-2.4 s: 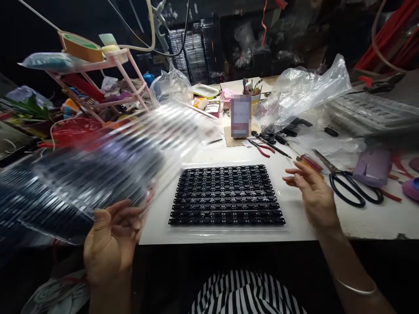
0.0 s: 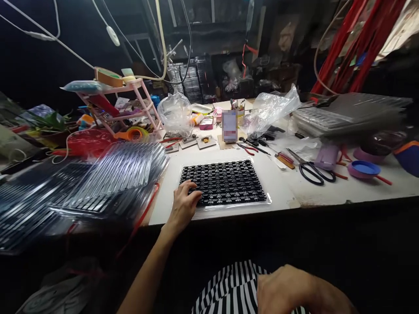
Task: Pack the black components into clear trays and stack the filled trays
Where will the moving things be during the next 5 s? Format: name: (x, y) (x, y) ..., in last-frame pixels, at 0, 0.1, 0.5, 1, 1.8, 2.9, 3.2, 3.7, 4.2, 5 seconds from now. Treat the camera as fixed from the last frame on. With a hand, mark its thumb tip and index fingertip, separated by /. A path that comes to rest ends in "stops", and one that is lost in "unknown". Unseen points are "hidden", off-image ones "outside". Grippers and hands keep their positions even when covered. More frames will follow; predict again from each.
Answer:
clear ribbed plastic tray lid: (113, 177) (113, 177) (113, 177) (113, 177) (113, 177) (116, 169) (119, 166) (160, 136) (219, 178) (218, 190)
left hand: (199, 195)/(204, 195) (201, 194)/(205, 194) (202, 193)/(205, 192) (168, 188)/(170, 187) (173, 192)/(175, 186) (138, 179)/(143, 176) (142, 182)/(142, 178) (167, 180)/(159, 176) (168, 189)/(169, 186) (203, 183)/(199, 170)

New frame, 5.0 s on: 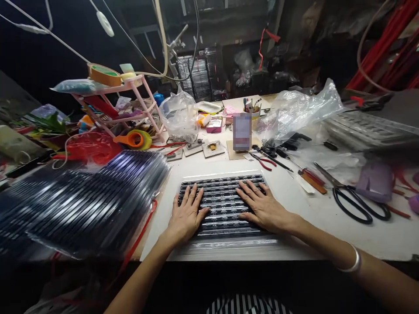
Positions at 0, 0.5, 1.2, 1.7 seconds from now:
clear ribbed plastic tray lid: (226, 208) (230, 222) (228, 226) (228, 213)
clear tray of black components: (226, 210) (231, 228) (229, 234) (228, 217)
left hand: (208, 206)/(204, 188) (173, 244)/(184, 225) (157, 231)/(169, 216) (182, 193)/(181, 205)
right hand: (239, 214)/(235, 190) (288, 233)/(269, 214) (301, 216)/(286, 206) (264, 188)/(276, 200)

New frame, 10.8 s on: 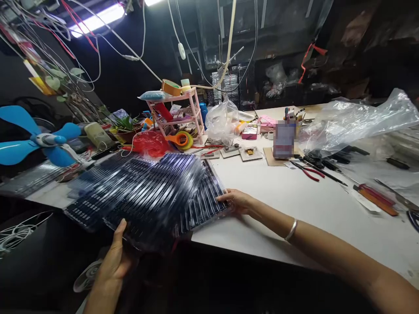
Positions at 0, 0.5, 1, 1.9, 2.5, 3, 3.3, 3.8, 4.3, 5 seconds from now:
stack of filled clear trays: (157, 196) (155, 198) (152, 200) (168, 188) stops
clear tray of black components: (202, 199) (232, 205) (285, 224) (270, 207) (292, 198) (292, 198) (292, 198) (273, 208) stops
clear ribbed plastic tray lid: (202, 196) (232, 202) (283, 221) (265, 205) (285, 195) (237, 194) (209, 193) (162, 192) stops
right hand: (217, 191)/(215, 194) (252, 204)/(247, 196) (314, 205)/(310, 193) (320, 227)/(312, 208) (316, 220)/(313, 204) (359, 208)/(347, 194) (335, 216)/(326, 205) (333, 218)/(325, 209) stops

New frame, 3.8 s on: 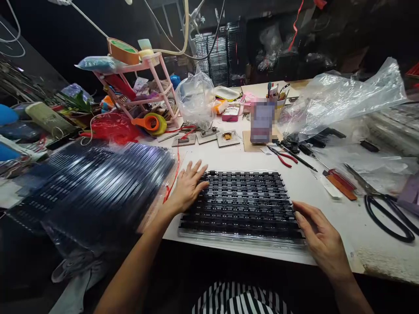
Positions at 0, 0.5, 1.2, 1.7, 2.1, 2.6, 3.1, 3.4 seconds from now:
clear tray of black components: (239, 207) (240, 205) (238, 204) (237, 204) (237, 205) (239, 203) (242, 234) (242, 237)
left hand: (206, 183)/(205, 169) (196, 175)/(199, 167) (192, 179)/(195, 172) (193, 179)/(196, 175) (182, 197)/(182, 190) (176, 218)/(179, 210) (161, 246)/(165, 236) (167, 228)/(174, 222)
right hand: (298, 214)/(293, 203) (298, 215)/(291, 205) (297, 214)/(291, 204) (301, 212)/(293, 201) (302, 210)/(296, 201) (299, 219)/(296, 206) (334, 269)/(328, 250) (328, 243)/(305, 231)

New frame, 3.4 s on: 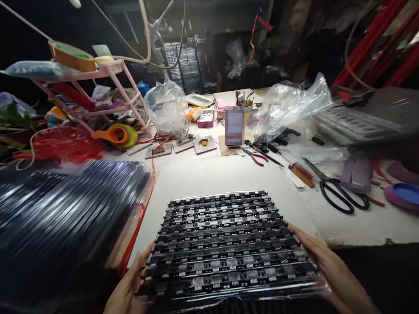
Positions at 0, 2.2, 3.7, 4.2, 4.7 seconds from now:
clear tray of black components: (226, 242) (222, 231) (215, 228) (217, 223) (218, 226)
left hand: (144, 253)/(154, 242) (153, 228)/(158, 215) (161, 226)/(160, 214) unknown

